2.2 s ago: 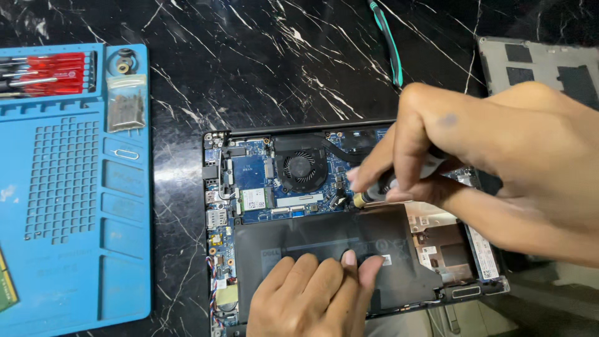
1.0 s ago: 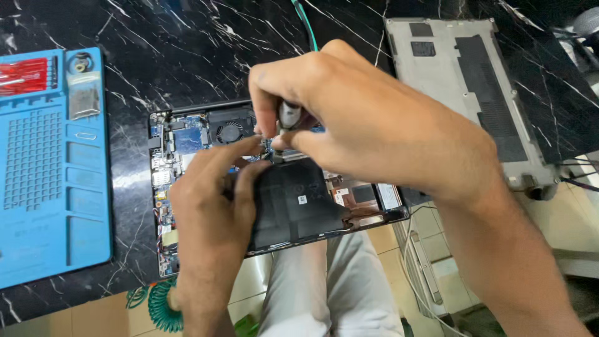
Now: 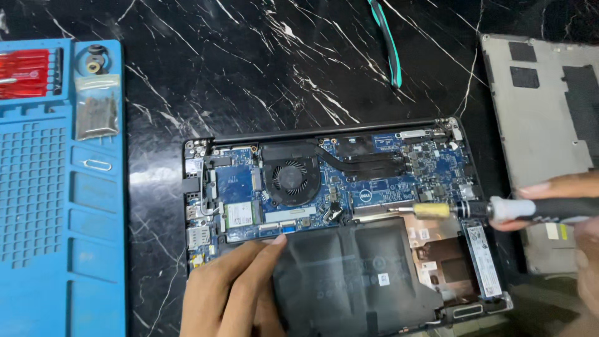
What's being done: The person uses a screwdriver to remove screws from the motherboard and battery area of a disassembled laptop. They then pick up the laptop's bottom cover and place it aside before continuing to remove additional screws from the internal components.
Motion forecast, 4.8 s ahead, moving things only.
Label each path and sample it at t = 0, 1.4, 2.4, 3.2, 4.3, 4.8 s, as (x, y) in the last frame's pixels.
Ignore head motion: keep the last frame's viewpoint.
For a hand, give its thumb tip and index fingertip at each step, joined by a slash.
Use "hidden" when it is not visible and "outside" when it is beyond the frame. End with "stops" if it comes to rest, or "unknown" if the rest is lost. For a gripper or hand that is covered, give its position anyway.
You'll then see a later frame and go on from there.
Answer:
black and white screwdriver: (524, 210) hidden outside outside hidden hidden
laptop bottom cover: (552, 140) (552, 140) outside (362, 87) (338, 69) (589, 106)
left hand: (264, 270)/(282, 237) (363, 279)/(340, 264) outside outside/(228, 317) outside/(123, 179) outside

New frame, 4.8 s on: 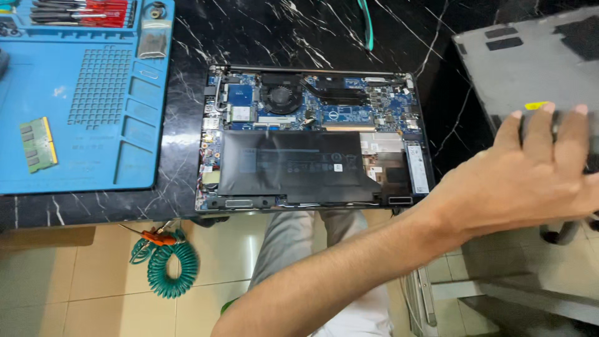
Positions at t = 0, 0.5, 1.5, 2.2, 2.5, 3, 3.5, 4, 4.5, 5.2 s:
black and white screwdriver: hidden outside (478, 139) (417, 98) (411, 124) (423, 138) (434, 150) (437, 135) (475, 127) (525, 143)
laptop bottom cover: (543, 94) (504, 121) stops
left hand: (585, 150)/(593, 127) (515, 193)/(526, 185) (256, 151)/(271, 131) (212, 120)/(224, 93) (187, 111)/(199, 83) (194, 104)/(213, 86) (225, 118)/(220, 90) (225, 128)/(220, 97) (229, 151)/(222, 110) (361, 158)/(359, 125)

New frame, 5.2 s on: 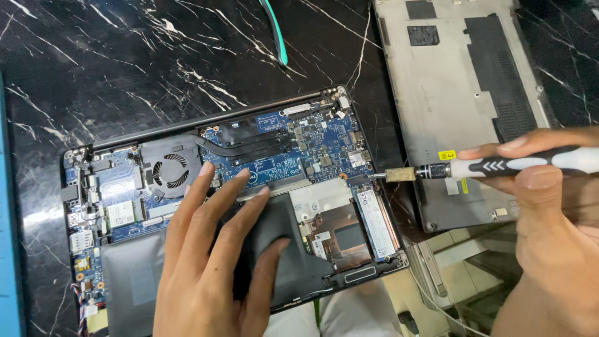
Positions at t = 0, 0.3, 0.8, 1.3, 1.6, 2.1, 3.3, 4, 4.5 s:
black and white screwdriver: (491, 167) (495, 169) (511, 180) (527, 208) (539, 229) (538, 198) (461, 99) (438, 93) (320, 64)
left hand: (280, 239)/(267, 194) (279, 244)/(260, 187) (281, 246)/(261, 193) (282, 247)/(262, 196) (280, 250)/(263, 200) (280, 246)/(232, 186) (281, 241)/(230, 188) (286, 241)/(235, 188) (279, 237)/(239, 197)
right hand: (533, 160)/(509, 150) (534, 165)/(513, 151) (566, 175)/(533, 161) (587, 208)/(540, 176) (595, 232)/(545, 212) (596, 207)/outside (489, 82)/(537, 87) (446, 77)/(502, 72) (306, 55)/(334, 17)

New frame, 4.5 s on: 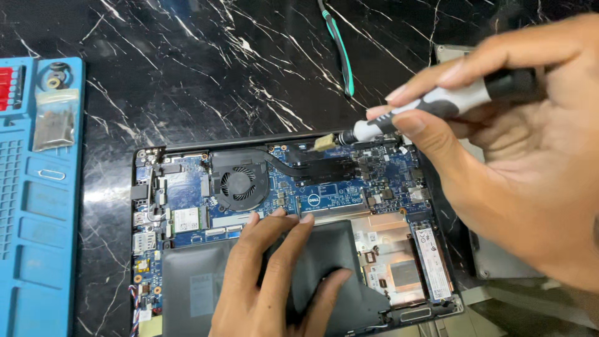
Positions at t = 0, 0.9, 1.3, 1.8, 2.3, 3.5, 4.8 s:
black and white screwdriver: (426, 108) (339, 89) (328, 131) hidden outside (409, 217) (418, 204)
left hand: (344, 266)/(310, 220) (339, 268)/(310, 231) (335, 278)/(302, 238) (321, 283)/(287, 239) (70, 333)/(80, 288) (131, 207)/(155, 178) (79, 249)/(81, 177)
right hand: (413, 97)/(453, 70) (304, 90)/(338, 29) (289, 127)/(342, 54) unknown

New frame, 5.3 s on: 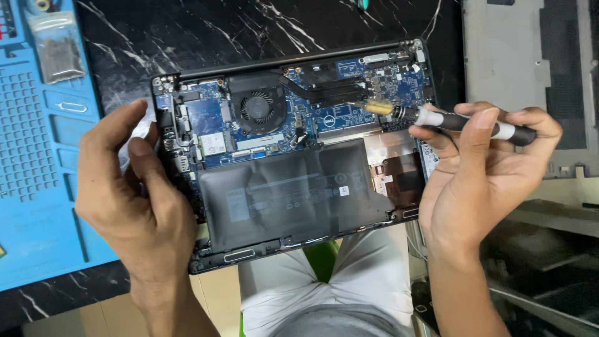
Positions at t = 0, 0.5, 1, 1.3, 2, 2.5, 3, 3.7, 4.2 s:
black and white screwdriver: (449, 122) (447, 124) (431, 151) (339, 205) (230, 227) (232, 217) (161, 219) (291, 185) (351, 181)
left hand: (128, 140)/(138, 108) (138, 132)/(146, 109) (195, 159)/(190, 150) (213, 214)/(217, 223) outside (15, 190)/outside outside outside outside
right hand: (486, 115)/(510, 120) (485, 119)/(513, 122) (470, 144)/(502, 151) (364, 204)/(407, 193) (241, 227)/(292, 214) (249, 211)/(294, 207) (167, 213)/(228, 202) (318, 183)/(367, 183) (382, 178)/(428, 184)

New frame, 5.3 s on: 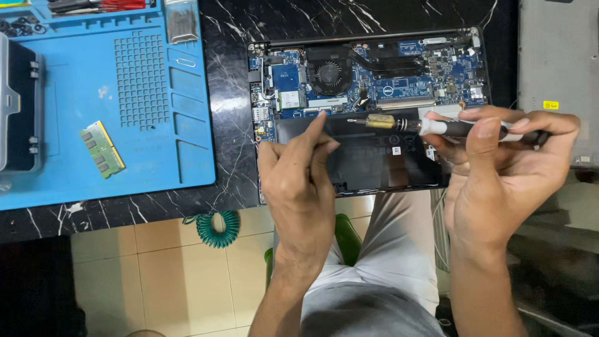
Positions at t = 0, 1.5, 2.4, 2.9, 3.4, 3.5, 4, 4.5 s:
black and white screwdriver: (449, 128) (443, 161) (432, 165) (436, 169) (448, 173) (450, 172) (439, 150) (364, 157)
left hand: (319, 139)/(323, 116) (320, 152)/(319, 107) (313, 161)/(311, 123) (329, 168)/(309, 130) (326, 162)/(315, 132) (329, 164)/(318, 131) (308, 163)/(278, 115) (301, 202)/(284, 161)
right hand: (488, 124)/(522, 132) (496, 158)/(533, 164) (474, 168)/(510, 173) (480, 174)/(517, 178) (496, 176)/(543, 188) (496, 176)/(549, 188) (481, 151)/(522, 151) (355, 166)/(388, 119)

